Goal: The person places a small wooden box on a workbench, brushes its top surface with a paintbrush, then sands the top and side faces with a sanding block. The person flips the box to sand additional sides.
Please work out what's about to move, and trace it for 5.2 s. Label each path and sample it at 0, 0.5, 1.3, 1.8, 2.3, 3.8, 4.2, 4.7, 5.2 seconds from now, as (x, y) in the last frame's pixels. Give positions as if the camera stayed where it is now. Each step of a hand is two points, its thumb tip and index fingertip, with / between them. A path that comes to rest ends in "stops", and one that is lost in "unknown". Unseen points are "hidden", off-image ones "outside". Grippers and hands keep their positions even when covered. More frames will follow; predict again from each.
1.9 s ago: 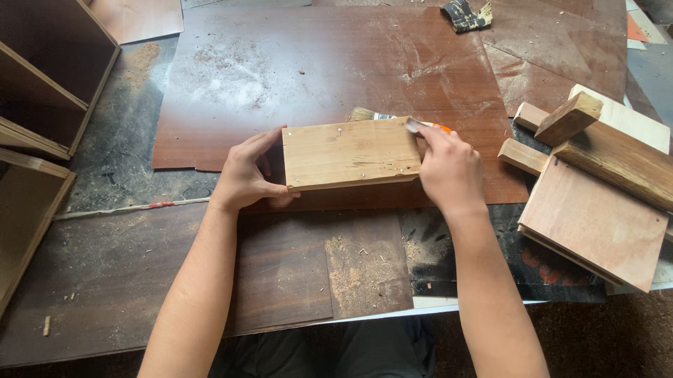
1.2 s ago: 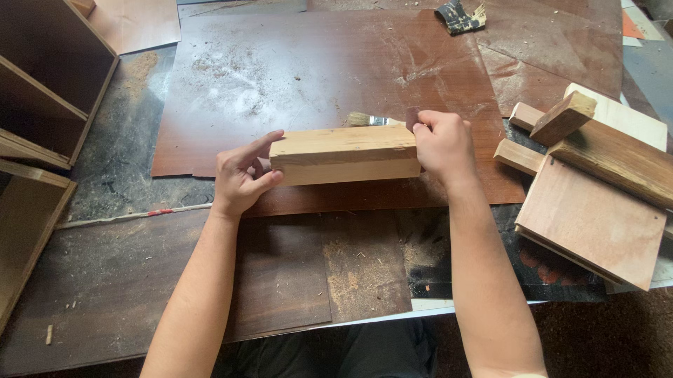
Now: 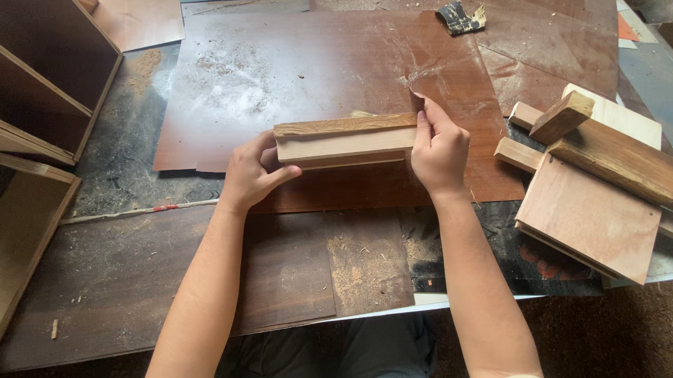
piece of sandpaper: (416, 102) (403, 133) (397, 138) (435, 130) (367, 142) (388, 122) (338, 127) (282, 143) (397, 120)
left hand: (301, 169)/(286, 134) (279, 152)/(282, 135) (279, 153)/(282, 138) (277, 152)/(283, 135) (277, 151)/(282, 135) (279, 152)/(285, 134) (282, 154)/(285, 134) (284, 155)/(285, 150) (282, 154)/(284, 136)
right hand: (424, 111)/(420, 96) (395, 149)/(382, 126) (388, 148)/(383, 125) (420, 142)/(409, 120) (370, 163)/(348, 139) (382, 133)/(368, 113) (345, 150)/(320, 130) (288, 170)/(268, 152) (389, 136)/(375, 114)

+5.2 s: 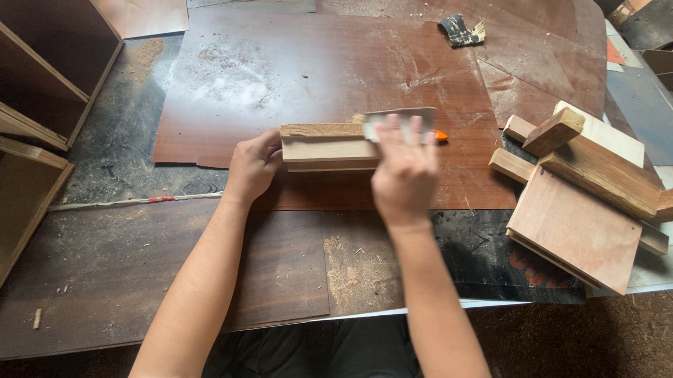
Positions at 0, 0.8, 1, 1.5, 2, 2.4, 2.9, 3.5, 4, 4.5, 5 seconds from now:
piece of sandpaper: (400, 124) (348, 147) (289, 155) (330, 150) (427, 145) (283, 160) (340, 150) (420, 143) (359, 146) (297, 159) (394, 142)
right hand: (391, 139)/(379, 116) (350, 167)/(336, 140) (300, 179)/(279, 162) (334, 176)/(318, 150) (414, 160)/(402, 140) (289, 189)/(272, 171) (340, 166)/(326, 142) (410, 161)/(396, 141) (370, 173)/(346, 154) (303, 188)/(286, 171) (389, 161)/(378, 138)

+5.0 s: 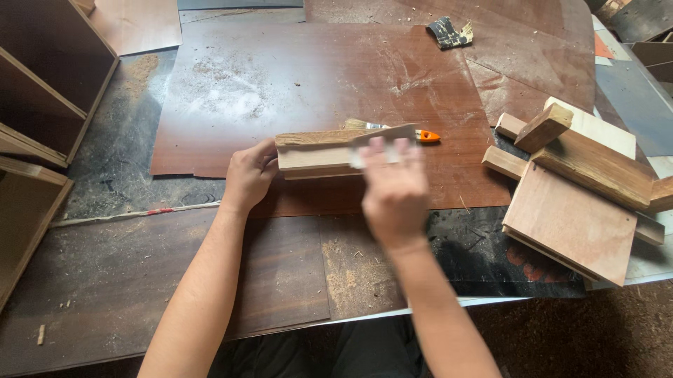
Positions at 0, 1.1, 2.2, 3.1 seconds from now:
piece of sandpaper: (384, 145) (282, 169) (348, 148) (274, 165)
right hand: (380, 163)/(368, 142) (293, 192)/(279, 181) (344, 164)/(332, 152) (277, 192)/(263, 180)

